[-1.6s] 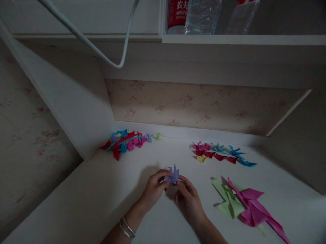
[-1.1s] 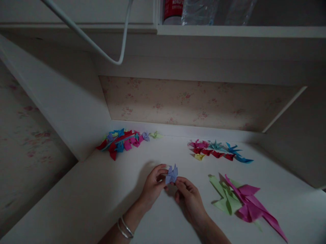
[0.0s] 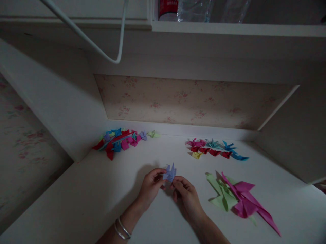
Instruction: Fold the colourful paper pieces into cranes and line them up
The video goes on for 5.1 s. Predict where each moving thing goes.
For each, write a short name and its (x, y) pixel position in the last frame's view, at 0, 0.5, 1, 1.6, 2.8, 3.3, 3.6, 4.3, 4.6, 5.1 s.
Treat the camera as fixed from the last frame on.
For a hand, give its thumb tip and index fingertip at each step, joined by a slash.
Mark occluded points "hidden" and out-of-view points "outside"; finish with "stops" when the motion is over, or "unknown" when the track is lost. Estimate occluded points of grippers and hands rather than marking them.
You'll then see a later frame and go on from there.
lavender paper crane: (170, 174) (170, 174) (170, 174) (169, 174) (173, 176) (186, 166) (183, 144) (190, 140) stops
left hand: (167, 179)/(167, 172) (167, 179)/(166, 172) (167, 179)/(167, 172) (167, 179)/(166, 172) (170, 185)/(174, 177) (183, 170)/(182, 175) (181, 146)/(180, 150) (187, 141)/(185, 143) stops
right hand: (175, 179)/(172, 182) (174, 180)/(171, 182) (174, 180)/(171, 181) (174, 180)/(172, 182) (177, 176)/(171, 180) (187, 172)/(180, 172) (183, 172)/(179, 169) (179, 174)/(173, 177) (178, 175)/(173, 177) (178, 177)/(173, 177)

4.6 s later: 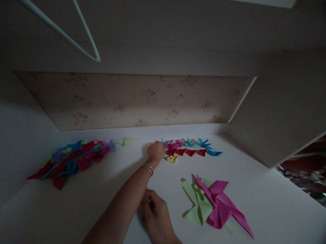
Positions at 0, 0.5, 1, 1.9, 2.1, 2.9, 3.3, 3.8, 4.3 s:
left hand: (162, 145)/(161, 147) (162, 145)/(161, 147) (164, 146)/(161, 148) (128, 203)/(120, 220) (131, 208)/(124, 226) (131, 211)/(124, 230) (131, 211)/(125, 229) (132, 211)/(127, 230) (132, 211)/(127, 231)
right hand: (143, 197)/(138, 200) (144, 199)/(138, 200) (143, 199)/(138, 201) (140, 202)/(142, 217) (141, 203)/(142, 218) (138, 206)/(139, 220) (137, 207)/(138, 219) (137, 208)/(136, 220) (136, 209)/(134, 219)

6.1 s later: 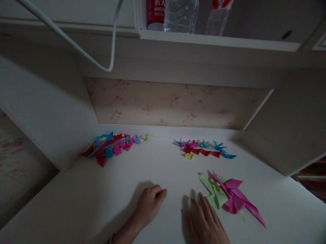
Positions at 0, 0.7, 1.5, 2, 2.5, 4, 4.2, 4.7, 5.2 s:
small light green paper crane: (146, 138) (146, 138) (146, 138) (145, 136) (155, 153) (160, 176) stops
left hand: (166, 191)/(160, 202) (166, 191)/(161, 203) (162, 185)/(161, 197) (163, 183)/(162, 194) (153, 172)/(155, 178) (158, 180)/(159, 172) stops
right hand: (188, 218)/(188, 202) (177, 222)/(183, 203) (152, 148)/(152, 150) (147, 135)/(148, 138) (158, 151)/(162, 152) (166, 177)/(161, 175) (166, 177)/(161, 176) (166, 177)/(161, 178) (166, 177)/(161, 179)

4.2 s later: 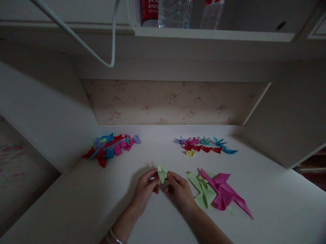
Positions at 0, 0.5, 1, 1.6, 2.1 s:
right hand: (168, 174)/(163, 173) (168, 174)/(163, 175) (169, 174)/(164, 176) (169, 174)/(167, 178) (170, 174)/(168, 180)

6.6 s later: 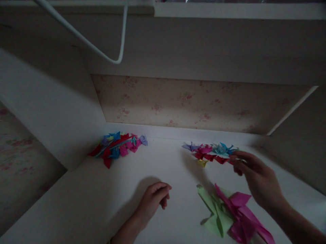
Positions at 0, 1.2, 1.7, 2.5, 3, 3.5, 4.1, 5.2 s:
lavender paper crane: (144, 140) (144, 140) (144, 140) (144, 140) (144, 140) (144, 140) (144, 140) (167, 184)
left hand: (170, 188)/(172, 191) (171, 195)/(173, 203) (172, 195)/(173, 203) (171, 195)/(173, 203) (172, 194)/(174, 202) (172, 195)/(174, 203) (145, 150)/(147, 148) (162, 186)/(153, 175)

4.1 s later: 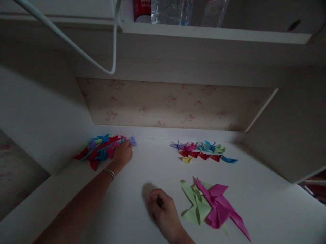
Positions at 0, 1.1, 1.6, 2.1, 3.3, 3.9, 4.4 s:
lavender paper crane: (132, 142) (151, 181) (153, 186) (156, 183) (162, 178) (157, 178) (164, 179)
left hand: (132, 151)/(135, 149) (144, 182)/(137, 173) (147, 193)/(153, 192) (147, 188)/(150, 184) (149, 193)/(152, 192) (155, 190)/(157, 184) (160, 181)/(161, 182)
right hand: (149, 199)/(150, 202) (160, 187)/(158, 184) (159, 188)/(158, 182) (162, 186)/(159, 185) (164, 185)/(163, 183) (159, 202)/(157, 183) (170, 225)/(163, 208)

